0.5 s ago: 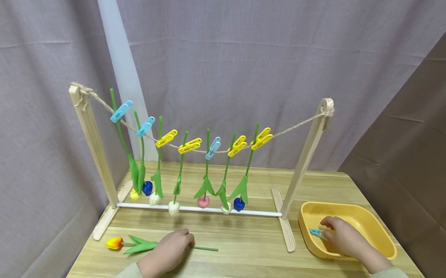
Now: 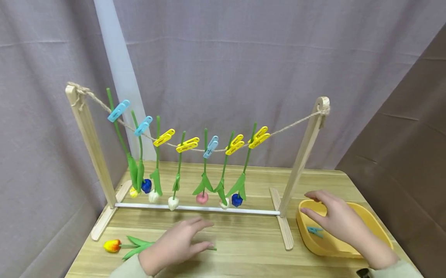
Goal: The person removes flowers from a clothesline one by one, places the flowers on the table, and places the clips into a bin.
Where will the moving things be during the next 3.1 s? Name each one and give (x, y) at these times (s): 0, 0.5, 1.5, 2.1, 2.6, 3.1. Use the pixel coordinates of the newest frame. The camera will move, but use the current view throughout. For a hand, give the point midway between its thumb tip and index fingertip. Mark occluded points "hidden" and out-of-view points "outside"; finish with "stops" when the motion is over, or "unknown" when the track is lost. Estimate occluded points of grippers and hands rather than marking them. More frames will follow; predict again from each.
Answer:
blue tulip: (243, 174) (243, 174) (243, 174) (251, 173) (252, 171) (252, 167)
yellow clothespin: (259, 137) (259, 137) (259, 137) (257, 141) (256, 145) (255, 147)
left hand: (221, 232) (234, 211) (260, 172) (259, 162) stops
right hand: (309, 202) (294, 179) (268, 136) (268, 136) (269, 144) (269, 147)

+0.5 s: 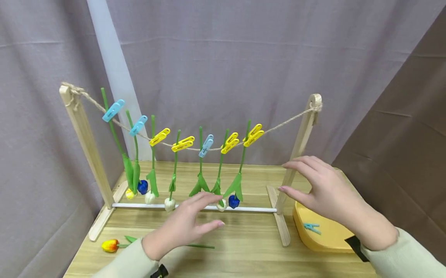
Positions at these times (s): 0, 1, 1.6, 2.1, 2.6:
yellow clothespin: (254, 135) (254, 135) (252, 140) (251, 144) (250, 146)
left hand: (231, 209) (256, 169) (254, 160) stops
right hand: (289, 176) (263, 134) (262, 133) (264, 141) (263, 144)

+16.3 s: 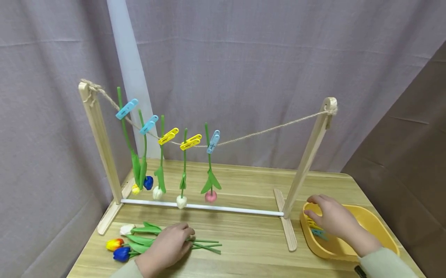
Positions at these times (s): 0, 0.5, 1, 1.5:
left hand: (201, 238) (214, 220) (217, 205) (218, 187)
right hand: (311, 206) (298, 203) (285, 205) (273, 190)

